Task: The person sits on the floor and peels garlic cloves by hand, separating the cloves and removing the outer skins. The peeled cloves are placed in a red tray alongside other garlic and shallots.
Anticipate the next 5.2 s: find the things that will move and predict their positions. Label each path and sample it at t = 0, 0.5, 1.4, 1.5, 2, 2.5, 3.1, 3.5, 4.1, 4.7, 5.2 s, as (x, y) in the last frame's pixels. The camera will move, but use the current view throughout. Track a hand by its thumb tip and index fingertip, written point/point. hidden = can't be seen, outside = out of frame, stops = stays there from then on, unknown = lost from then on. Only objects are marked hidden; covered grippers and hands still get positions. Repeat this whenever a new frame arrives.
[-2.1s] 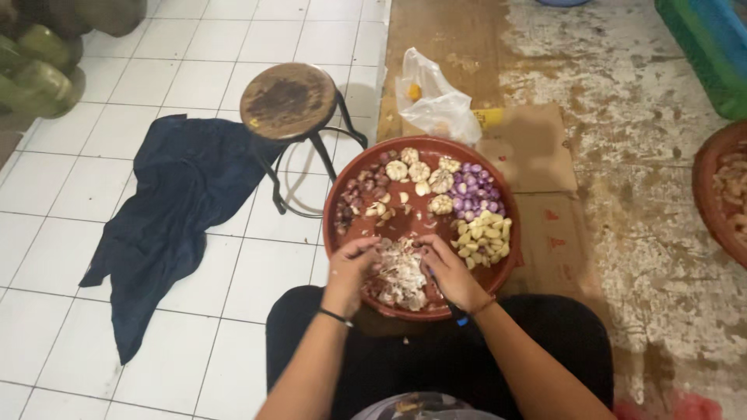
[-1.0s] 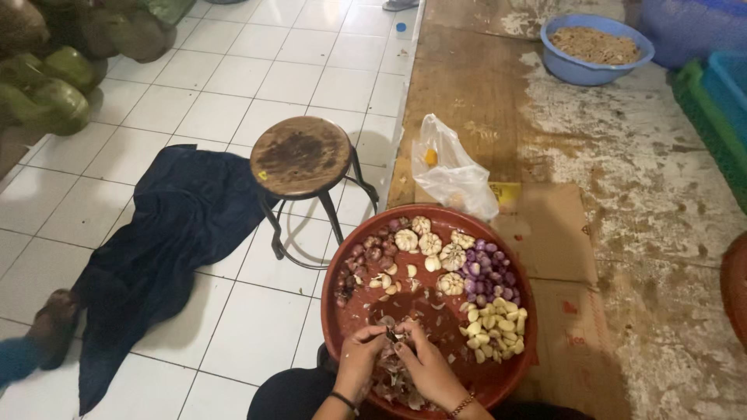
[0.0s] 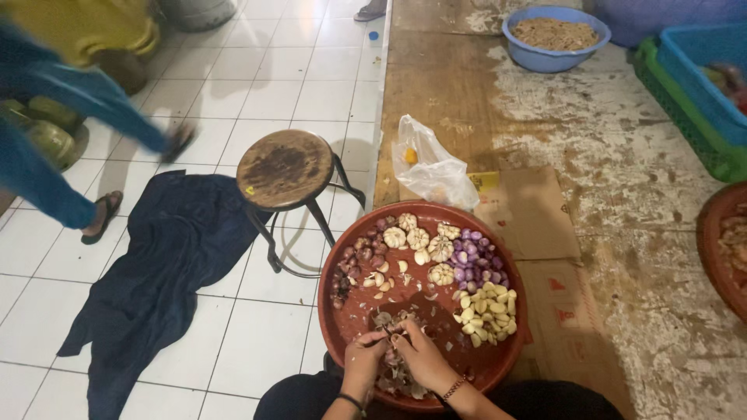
small knife with blue-black handle: (398, 338) (395, 338) (408, 352) (408, 352) (411, 357) (412, 340) (391, 340) (404, 349) (405, 366) (402, 362) (409, 362)
garlic clove: (389, 335) (386, 334) (386, 329) (387, 328) (386, 327) (373, 325) (378, 331) stops
left hand: (389, 338)/(392, 334) (383, 338)/(384, 335) (380, 334)/(385, 325) (384, 334)/(388, 325) (381, 332)/(388, 322) (369, 330)/(372, 318) (374, 333)/(376, 326) (376, 334)/(378, 328) (377, 334)/(378, 329) (374, 336)/(376, 329) (370, 335)/(373, 326)

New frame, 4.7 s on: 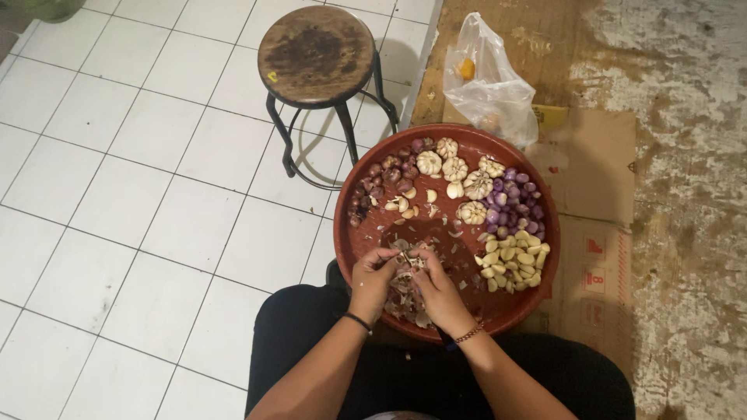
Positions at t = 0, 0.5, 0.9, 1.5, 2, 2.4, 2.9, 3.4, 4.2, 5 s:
small knife with blue-black handle: (423, 292) (429, 293) (424, 282) (426, 290) (412, 268) (412, 261) (413, 266) (412, 264) (414, 264) (434, 280)
right hand: (413, 270)/(408, 257) (420, 266)/(412, 251) (415, 272)/(408, 259) (418, 267)/(409, 257) (414, 268)/(409, 252) (416, 266)/(410, 250) (410, 270)/(408, 255) (412, 271)/(412, 257) (415, 264)/(416, 252) (429, 261)/(425, 251)

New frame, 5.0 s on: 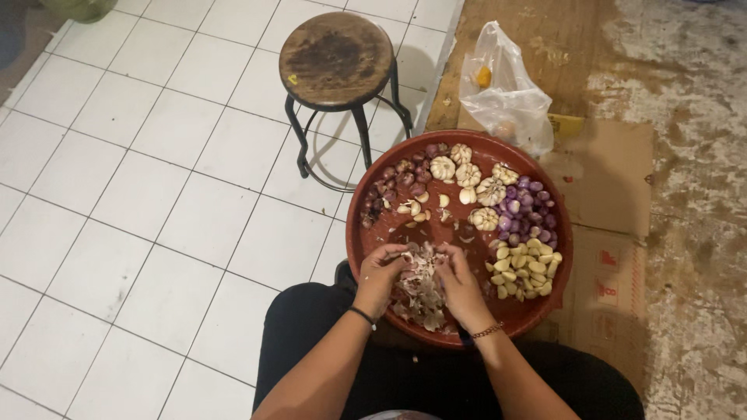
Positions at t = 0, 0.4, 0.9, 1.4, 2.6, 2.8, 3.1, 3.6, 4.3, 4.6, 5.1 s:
small knife with blue-black handle: (444, 283) (428, 284) (433, 290) (436, 297) (422, 270) (425, 268) (436, 272) (437, 274) (440, 291) (441, 298) (443, 309)
garlic clove: (406, 254) (410, 255) (412, 255) (414, 257) (405, 258) (406, 258) (406, 259) (417, 268) (529, 241) hidden hidden
left hand: (406, 257)/(409, 246) (409, 260)/(410, 250) (409, 262)/(411, 251) (409, 263)/(414, 253) (403, 256)/(405, 259) (405, 258)/(405, 260) (404, 258)/(407, 261) (411, 264)/(411, 268) (528, 247)/(529, 242) (511, 196)/(510, 190) (449, 210)/(446, 206)
right hand: (440, 265)/(436, 254) (424, 276)/(422, 258) (426, 273)/(424, 255) (428, 269)/(419, 256) (420, 275)/(416, 256) (425, 274)/(423, 254) (421, 272)/(424, 256) (426, 277)/(423, 268) (420, 285)/(422, 272) (425, 280)/(422, 270) (438, 263)/(429, 260)

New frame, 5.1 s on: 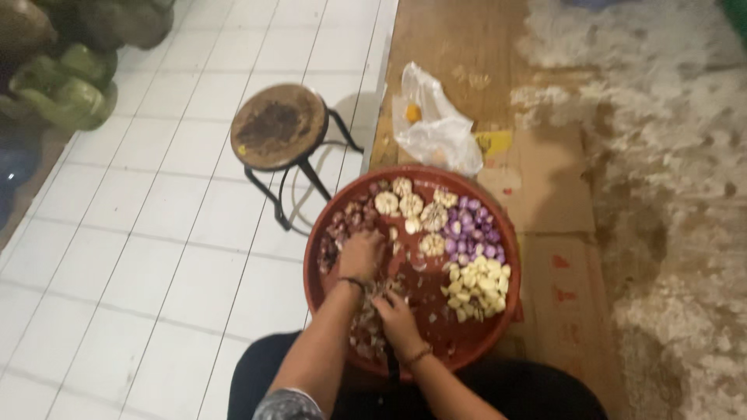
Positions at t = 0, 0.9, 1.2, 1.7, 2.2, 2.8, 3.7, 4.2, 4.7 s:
small knife with blue-black handle: (388, 345) (383, 308) (385, 323) (380, 323) (366, 315) (371, 316) (372, 313) (374, 307) (370, 305)
garlic clove: hidden (360, 297) (356, 321) (355, 301) (359, 304) (362, 307) (362, 308) (367, 300) (363, 297)
left hand: (384, 244)/(381, 241) (353, 299)/(362, 294) (360, 329)/(362, 318) (352, 305)/(360, 297) (358, 306)/(368, 301) (365, 313)/(374, 307) (362, 308)/(372, 302) (365, 307)/(368, 296) (358, 304)/(363, 298)
right hand: (377, 298)/(370, 297) (365, 310)/(370, 292) (368, 324)/(369, 311) (370, 326)/(370, 306) (365, 322)/(366, 301) (366, 322)/(370, 306) (366, 318)/(371, 302) (369, 308)/(375, 298) (368, 312)/(372, 293)

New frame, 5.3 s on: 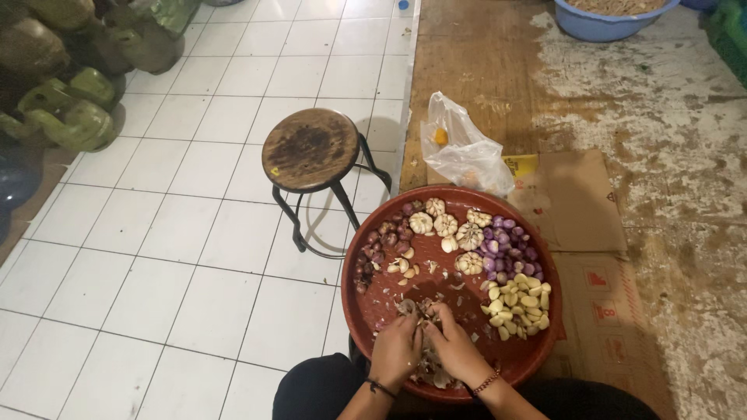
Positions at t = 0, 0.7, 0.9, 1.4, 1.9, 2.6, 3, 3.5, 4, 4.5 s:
small knife with blue-black handle: (427, 323) (442, 348) (444, 352) (447, 349) (444, 342) (434, 340) (445, 338) (431, 335) (435, 326) (443, 316)
garlic clove: (420, 318) (419, 315) (417, 315) (407, 318) (406, 318) (409, 319) (402, 318) (403, 313) (409, 318) (409, 317)
left hand: (419, 328)/(418, 317) (412, 327)/(418, 307) (409, 327)/(413, 304) (414, 328)/(414, 312) (409, 326)/(406, 310) (406, 324)/(409, 312) (399, 321)/(407, 308) (403, 319)/(403, 308) (405, 321)/(409, 306) (406, 324)/(408, 306)
right hand: (428, 323)/(429, 317) (431, 321)/(421, 319) (433, 322)/(422, 315) (437, 318)/(431, 317) (429, 334)/(423, 319) (432, 332)/(421, 310) (433, 325)/(423, 308) (420, 338)/(414, 316) (430, 326)/(423, 308) (439, 316)/(436, 299)

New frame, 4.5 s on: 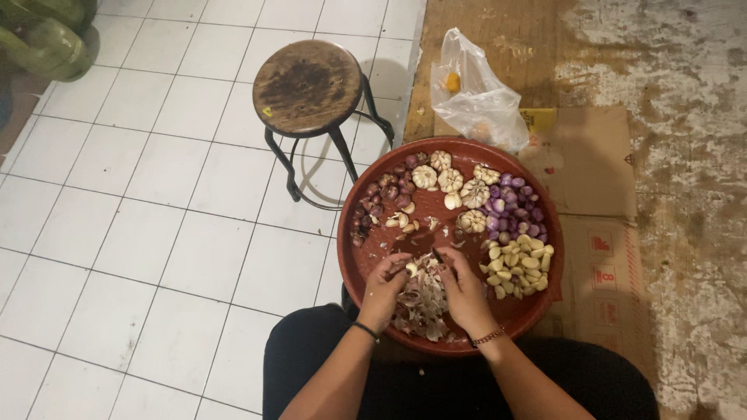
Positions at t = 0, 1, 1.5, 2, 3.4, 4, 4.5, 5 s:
small knife with blue-black handle: (446, 268) (431, 296) (440, 298) (434, 300) (441, 303) (451, 301) (453, 284) (431, 278)
garlic clove: (411, 268) (406, 267) (405, 265) (409, 265) (413, 273) (423, 279) (416, 273) (411, 264)
left hand: (407, 275)/(411, 258) (404, 272)/(404, 262) (401, 269)/(401, 259) (405, 270)/(406, 260) (408, 276)/(410, 268) (419, 282)/(420, 275) (415, 279)/(418, 269) (405, 269)/(405, 261)
right hand: (442, 269)/(440, 252) (419, 290)/(414, 259) (431, 279)/(425, 255) (425, 285)/(418, 260) (426, 282)/(420, 263) (431, 274)/(430, 275) (433, 276)/(433, 265) (422, 281)/(420, 261)

